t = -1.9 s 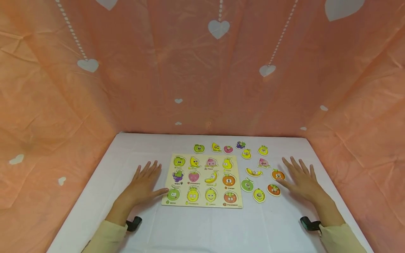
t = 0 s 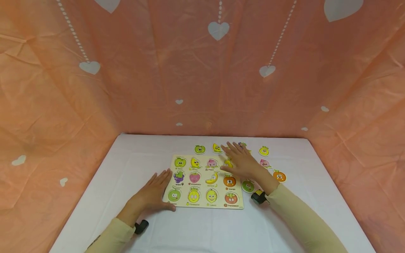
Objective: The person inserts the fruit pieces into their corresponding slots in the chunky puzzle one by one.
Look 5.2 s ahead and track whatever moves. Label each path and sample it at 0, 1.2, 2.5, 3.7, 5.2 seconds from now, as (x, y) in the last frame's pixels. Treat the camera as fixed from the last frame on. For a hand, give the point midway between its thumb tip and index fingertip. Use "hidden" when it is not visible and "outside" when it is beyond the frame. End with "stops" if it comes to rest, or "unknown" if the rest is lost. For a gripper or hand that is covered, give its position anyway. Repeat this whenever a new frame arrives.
green apple puzzle piece: (200, 150) (200, 150) (200, 150) (198, 150) (182, 160)
right hand: (219, 157) (204, 151) (197, 148) (196, 149) (181, 160)

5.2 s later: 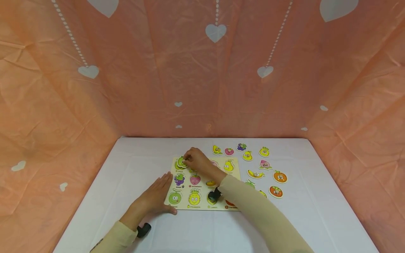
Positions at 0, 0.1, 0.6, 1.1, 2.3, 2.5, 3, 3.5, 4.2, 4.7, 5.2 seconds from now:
right hand: (180, 162) (180, 162) (179, 163) (178, 164) (178, 164) (180, 164) (191, 157) (202, 151) (211, 148) stops

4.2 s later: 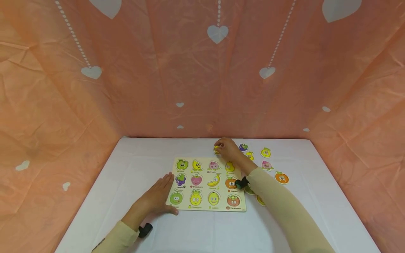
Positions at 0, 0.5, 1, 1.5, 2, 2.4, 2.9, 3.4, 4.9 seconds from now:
yellow mango puzzle piece: (218, 150) (218, 150) (218, 150) (218, 150) (215, 150) (211, 151) (206, 154) (202, 157) (196, 165)
right hand: (212, 148) (215, 149) (214, 150) (214, 150) (212, 150) (208, 152) (202, 155) (199, 158) (193, 165)

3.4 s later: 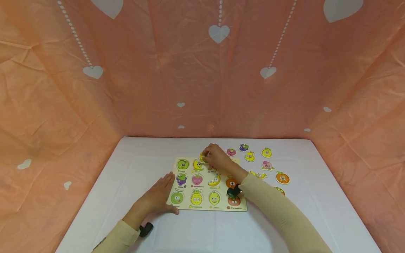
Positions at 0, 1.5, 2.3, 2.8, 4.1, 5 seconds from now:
yellow mango puzzle piece: (203, 157) (197, 165) stops
right hand: (200, 158) (194, 164) (193, 166) (194, 166) (217, 160) (245, 162)

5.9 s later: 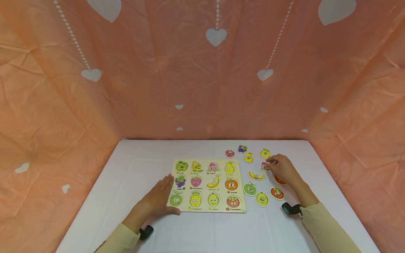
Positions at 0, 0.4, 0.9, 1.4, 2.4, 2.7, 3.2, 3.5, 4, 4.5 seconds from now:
pink peach puzzle piece: (265, 166) (266, 166) (265, 166) (264, 166) (247, 162) (240, 163) (230, 164) (225, 165) (217, 166) (213, 167)
right hand: (264, 164) (263, 167) (262, 168) (261, 167) (244, 164) (237, 165) (227, 165) (222, 165) (214, 166) (210, 167)

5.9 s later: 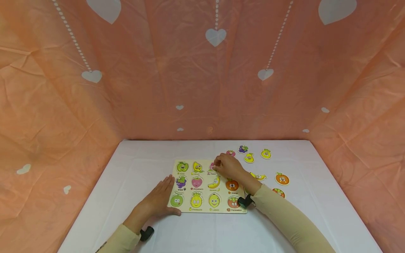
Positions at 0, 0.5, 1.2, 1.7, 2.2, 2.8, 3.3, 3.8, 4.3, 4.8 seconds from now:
right hand: (211, 168) (211, 168) (216, 168) (224, 165) (232, 162) (241, 158) (246, 157) stops

